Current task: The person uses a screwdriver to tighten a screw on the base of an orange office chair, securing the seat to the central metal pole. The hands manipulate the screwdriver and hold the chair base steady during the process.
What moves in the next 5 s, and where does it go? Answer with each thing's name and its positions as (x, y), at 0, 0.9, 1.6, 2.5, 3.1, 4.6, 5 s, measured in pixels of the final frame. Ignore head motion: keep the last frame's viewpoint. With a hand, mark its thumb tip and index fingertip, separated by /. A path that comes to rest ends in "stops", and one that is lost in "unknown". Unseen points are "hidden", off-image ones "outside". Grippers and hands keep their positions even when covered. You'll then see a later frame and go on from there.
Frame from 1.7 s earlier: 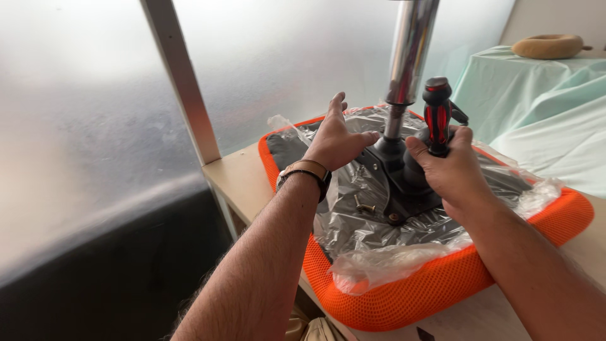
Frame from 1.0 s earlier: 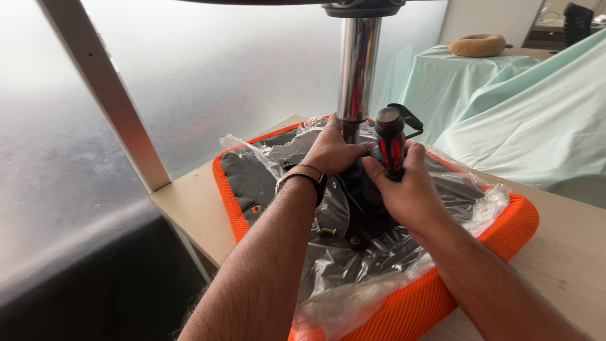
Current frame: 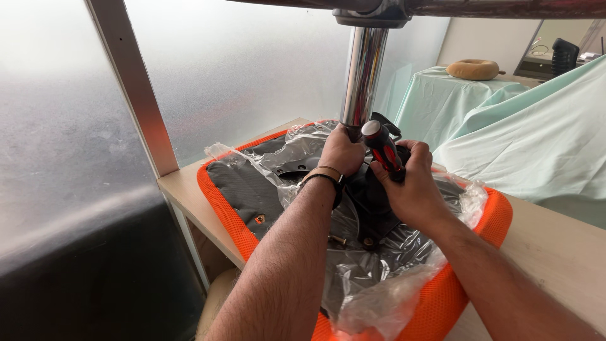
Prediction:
orange office chair: (358, 201) (359, 197) (352, 197) (360, 206) (358, 208) (340, 207) (340, 207)
red and black screwdriver: (387, 156) (404, 139) (442, 175) (448, 196) (447, 189) (346, 166) (298, 166)
left hand: (363, 142)/(358, 129) (359, 143)/(340, 132) (383, 123)/(341, 100) (369, 97)/(335, 101) (372, 98)/(342, 102) (336, 126)/(339, 135) (289, 118)/(298, 132)
right hand: (372, 165)/(404, 144) (391, 153)/(423, 142) (451, 181)/(461, 167) (456, 203)/(467, 195) (456, 196)/(459, 174) (389, 228)/(381, 192) (408, 225)/(404, 218)

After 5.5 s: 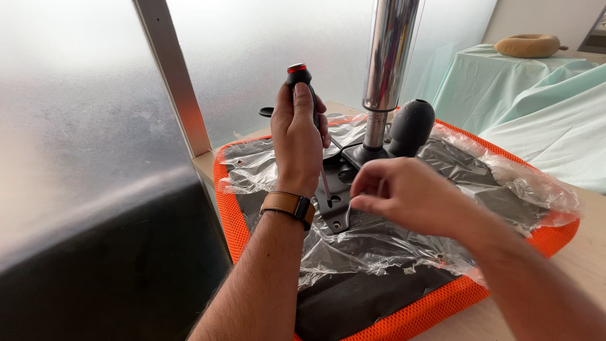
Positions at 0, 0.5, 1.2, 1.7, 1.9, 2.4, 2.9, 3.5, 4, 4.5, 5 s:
red and black screwdriver: (313, 128) (308, 127) (299, 129) (310, 124) (314, 125) (325, 128) (331, 130) (338, 123) (354, 125) (349, 116) (353, 113)
small metal screw: (392, 207) (338, 215) (337, 216) (338, 214) (337, 217) (338, 217) (339, 218) (338, 220) stops
left hand: (298, 86)/(313, 86) (287, 84)/(303, 92) (268, 84)/(284, 71) (281, 77)/(301, 54) (287, 78)/(306, 55) (308, 81)/(327, 61) (331, 82)/(340, 91) (349, 84)/(334, 71) (350, 85)/(328, 58) (361, 91)/(359, 83) (373, 91)/(366, 78)
right hand: (355, 207)/(362, 200) (342, 207)/(332, 197) (338, 221)/(335, 206) (336, 222)/(338, 217) (336, 223)/(334, 214) (335, 223)/(339, 214) (334, 226)/(336, 220) (341, 205)/(328, 196) (337, 211)/(340, 208) (338, 206)/(329, 200) (336, 210)/(335, 206)

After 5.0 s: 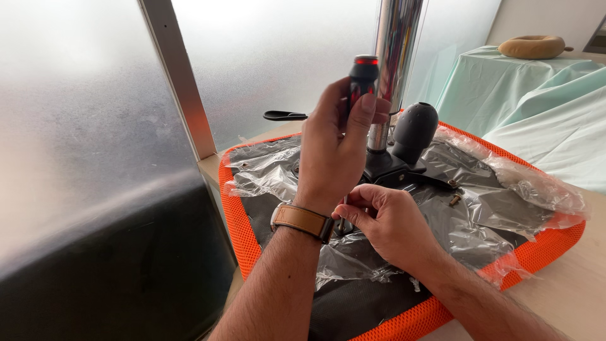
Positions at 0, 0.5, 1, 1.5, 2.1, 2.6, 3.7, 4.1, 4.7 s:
red and black screwdriver: (356, 114) (340, 117) (344, 114) (337, 115) (331, 112) (344, 112) (363, 117) (356, 122) (347, 121)
left hand: (376, 92)/(370, 79) (359, 94)/(326, 51) (373, 89)/(343, 44) (368, 88)/(338, 52) (348, 82)/(291, 39) (360, 93)/(318, 40) (390, 103)/(345, 44) (391, 111)/(350, 53) (373, 98)/(331, 43)
right hand: (340, 211)/(339, 207) (339, 212)/(346, 213) (339, 212)/(338, 206) (340, 212)/(334, 206) (337, 211)/(340, 210) (342, 206)/(336, 192) (344, 205)/(341, 196) (347, 207)/(336, 195) (339, 202)/(331, 187)

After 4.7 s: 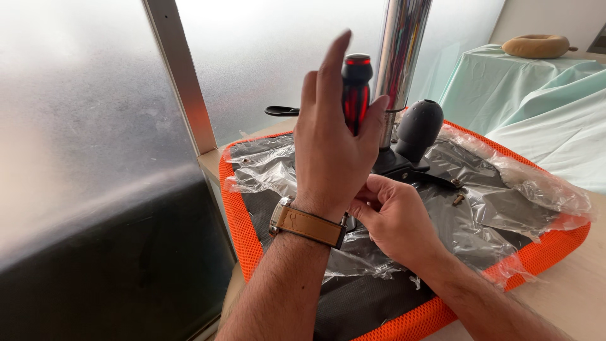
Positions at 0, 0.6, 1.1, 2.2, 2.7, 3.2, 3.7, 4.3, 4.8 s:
red and black screwdriver: (354, 118) (356, 103) (379, 100) (345, 112) (355, 113) (349, 115) (366, 112) (397, 116) (380, 120)
left hand: (381, 95)/(339, 37) (370, 91)/(334, 34) (364, 104)/(362, 47) (381, 93)/(335, 50) (387, 101)/(347, 43) (389, 93)/(327, 43) (394, 98)/(345, 46) (424, 125)/(394, 68) (417, 119)/(372, 49)
right hand: (342, 201)/(335, 185) (342, 199)/(336, 187) (345, 204)/(345, 199) (340, 202)/(339, 194) (337, 203)/(341, 194) (339, 200)/(334, 189) (344, 203)/(339, 193) (349, 206)/(364, 211) (346, 203)/(352, 205)

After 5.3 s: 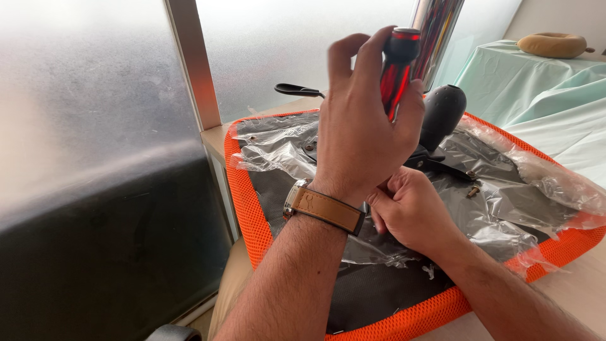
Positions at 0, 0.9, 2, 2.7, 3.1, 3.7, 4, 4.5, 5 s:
red and black screwdriver: (392, 98) (432, 109) (386, 97) (384, 91) (382, 93) (382, 98) (377, 100) stops
left hand: (409, 92)/(382, 35) (459, 113)/(422, 40) (409, 71)/(386, 9) (399, 76)/(386, 25) (398, 80)/(370, 25) (400, 80)/(362, 20) (400, 78)/(357, 16) (409, 90)/(374, 27) (407, 89)/(369, 35)
right hand: (364, 190)/(362, 197) (363, 193)/(370, 193) (359, 195)/(348, 197) (359, 193)/(354, 201) (358, 194)/(356, 193) (359, 192)/(351, 194) (358, 190)/(352, 181) (355, 191)/(352, 180) (360, 195)/(353, 191)

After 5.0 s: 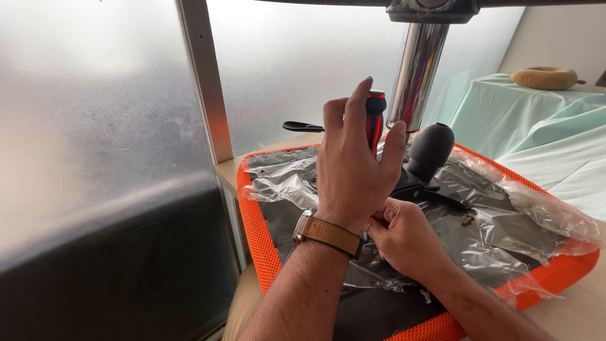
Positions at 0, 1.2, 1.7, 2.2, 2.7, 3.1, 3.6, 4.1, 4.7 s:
red and black screwdriver: (373, 138) (378, 141) (368, 134) (368, 113) (378, 113) (368, 111) (371, 135) (373, 136) (367, 115)
left hand: (397, 128)/(362, 84) (400, 127)/(370, 83) (388, 124)/(355, 82) (371, 117)/(351, 71) (378, 122)/(371, 84) (372, 122)/(353, 91) (388, 125)/(347, 81) (391, 125)/(354, 73) (373, 117)/(357, 80)
right hand: (362, 221)/(355, 217) (355, 215)/(351, 208) (355, 219)/(350, 213) (357, 220)/(352, 216) (359, 220)/(354, 218) (358, 222)/(352, 214) (354, 221)/(345, 210) (355, 222)/(352, 213) (358, 220)/(354, 208)

